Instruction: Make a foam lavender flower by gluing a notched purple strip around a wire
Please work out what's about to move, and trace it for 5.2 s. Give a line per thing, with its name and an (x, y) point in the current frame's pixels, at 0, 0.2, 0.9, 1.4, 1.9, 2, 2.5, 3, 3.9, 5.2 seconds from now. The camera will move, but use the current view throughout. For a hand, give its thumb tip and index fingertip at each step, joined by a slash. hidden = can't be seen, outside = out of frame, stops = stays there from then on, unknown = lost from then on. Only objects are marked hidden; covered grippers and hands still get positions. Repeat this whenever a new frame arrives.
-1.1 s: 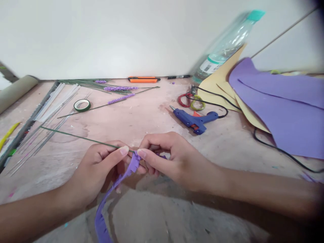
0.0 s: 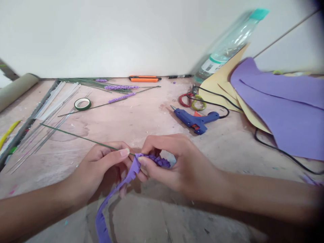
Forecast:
green wire wrapped with notched purple foam strip: (137, 159) (136, 157) (137, 157) (138, 157) (137, 158) (137, 157) (138, 158) (139, 162) (133, 153) (132, 145)
blue hot glue gun: (192, 121) (192, 121) (192, 121) (192, 121) (192, 121) (192, 121) (192, 121) (192, 121) (192, 121) (200, 154)
left hand: (135, 149)/(139, 170) (133, 150)/(134, 164) (138, 158)/(140, 159) (141, 160)/(137, 162) (138, 160)/(133, 166) (137, 160)/(135, 163) (141, 156)/(135, 165) (141, 160)/(133, 172) (134, 151)/(129, 163) (127, 144)/(132, 152)
right hand: (140, 159)/(146, 171) (138, 159)/(148, 168) (138, 153)/(142, 167) (141, 156)/(145, 163) (144, 159)/(146, 163) (143, 159)/(146, 163) (144, 159)/(138, 160) (144, 164)/(143, 168) (189, 106)/(188, 107) (177, 154)/(175, 154)

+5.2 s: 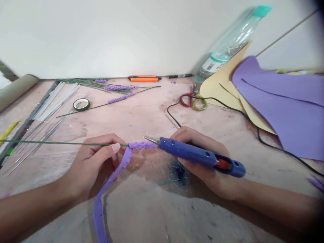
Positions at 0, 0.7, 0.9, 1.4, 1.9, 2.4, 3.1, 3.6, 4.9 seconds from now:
blue hot glue gun: (201, 157) (203, 139) (183, 121) (208, 143) (187, 179) (187, 179) (187, 179) (189, 181) (188, 190)
left hand: (126, 146)/(131, 154) (123, 143)/(126, 152) (121, 143)/(124, 154) (124, 144)/(127, 155) (121, 149)/(127, 158) (123, 152)/(129, 167) (123, 152)/(129, 167) (122, 152)/(130, 166) (122, 152)/(129, 161)
right hand: (177, 155)/(175, 156) (185, 139)/(184, 142) (186, 126)/(187, 128) (180, 141)/(177, 133) (179, 168)/(171, 164) (182, 170)/(172, 165) (181, 169)/(174, 166) (183, 170)/(175, 167) (177, 168)/(175, 171)

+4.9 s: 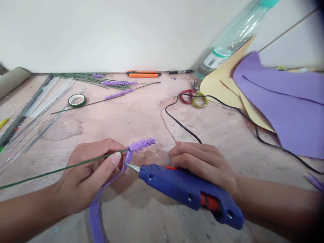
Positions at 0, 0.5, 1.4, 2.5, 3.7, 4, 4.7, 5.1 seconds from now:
green wire wrapped with notched purple foam strip: (131, 149) (131, 149) (129, 146) (137, 147) (137, 155) (140, 154) (138, 161) (136, 163)
blue hot glue gun: (188, 191) (186, 192) (200, 142) (199, 128) stops
left hand: (119, 151)/(127, 160) (121, 151)/(129, 163) (117, 147)/(124, 157) (130, 160)/(138, 157) (132, 145)/(145, 168) (141, 173)/(151, 166) (135, 149)/(147, 174) (133, 150)/(146, 175)
right hand: (177, 167)/(174, 171) (176, 168)/(173, 173) (196, 151)/(186, 140) (141, 147)/(145, 157) (140, 153)/(137, 161) (145, 153)/(141, 157) (145, 157)/(144, 165) (145, 161)/(141, 169)

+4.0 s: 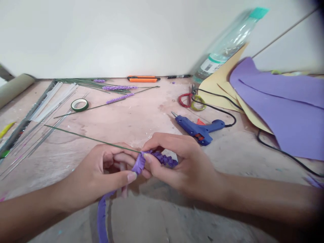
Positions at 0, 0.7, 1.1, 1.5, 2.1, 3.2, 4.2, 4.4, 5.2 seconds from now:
green wire wrapped with notched purple foam strip: (141, 157) (140, 162) (138, 165) (137, 166) (141, 156) (139, 162) (139, 162) (140, 161) (140, 159)
left hand: (143, 174)/(152, 168) (137, 151)/(148, 175) (135, 152)/(147, 176) (139, 154)/(147, 180) (139, 169)/(147, 168) (134, 157)/(139, 175) (133, 156)/(141, 175) (133, 156)/(138, 174) (134, 159)/(139, 172)
right hand: (146, 155)/(143, 159) (146, 159)/(145, 167) (146, 163)/(143, 170) (147, 164)/(142, 169) (146, 156)/(143, 162) (141, 159)/(145, 175) (146, 163)/(143, 168) (145, 159)/(145, 170) (147, 163)/(152, 172)

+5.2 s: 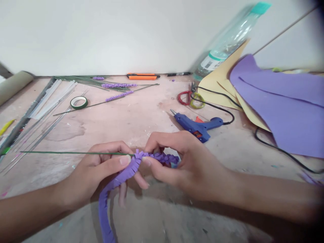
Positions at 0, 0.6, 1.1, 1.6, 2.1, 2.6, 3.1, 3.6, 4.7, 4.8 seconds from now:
green wire wrapped with notched purple foam strip: (138, 155) (139, 157) (138, 157) (137, 157) (137, 157) (137, 159) (136, 161) (135, 164) (137, 160) (136, 163)
left hand: (133, 155)/(138, 168) (133, 153)/(137, 169) (132, 153)/(141, 167) (136, 160)/(139, 164) (136, 157)/(137, 166) (134, 156)/(133, 169) (139, 164)/(140, 172) (138, 164)/(142, 177) (136, 160)/(139, 169) (137, 162)/(135, 171)
right hand: (145, 159)/(150, 167) (139, 150)/(156, 174) (142, 157)/(147, 169) (143, 157)/(148, 164) (146, 158)/(143, 162) (145, 157)/(139, 155) (144, 161)/(137, 163) (146, 166)/(145, 173) (146, 162)/(139, 158) (145, 164)/(138, 165)

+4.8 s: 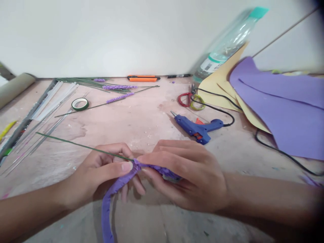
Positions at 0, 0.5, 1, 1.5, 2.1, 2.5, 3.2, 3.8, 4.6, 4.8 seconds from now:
green wire wrapped with notched purple foam strip: (137, 165) (137, 167) (134, 163) (131, 150) (133, 147) (133, 150) (124, 137) (126, 139) (133, 148) (133, 148)
blue hot glue gun: (195, 129) (195, 129) (195, 129) (195, 129) (205, 116) hidden (189, 120) hidden (183, 175) (182, 175)
left hand: (138, 164)/(136, 173) (140, 169)/(130, 177) (130, 161)/(135, 168) (125, 147)/(128, 157) (127, 146)/(131, 156) (126, 149)/(133, 156) (117, 140)/(124, 148) (117, 141)/(124, 149) (121, 151)/(131, 159) (122, 153)/(131, 161)
right hand: (146, 166)/(139, 167) (142, 176)/(143, 172) (144, 166)/(141, 160) (194, 115)/(192, 114) (199, 128)/(195, 120) (183, 176)/(177, 168) (184, 132)/(190, 133) (190, 123)/(193, 119) (174, 181)/(167, 170) (175, 181)/(168, 169)

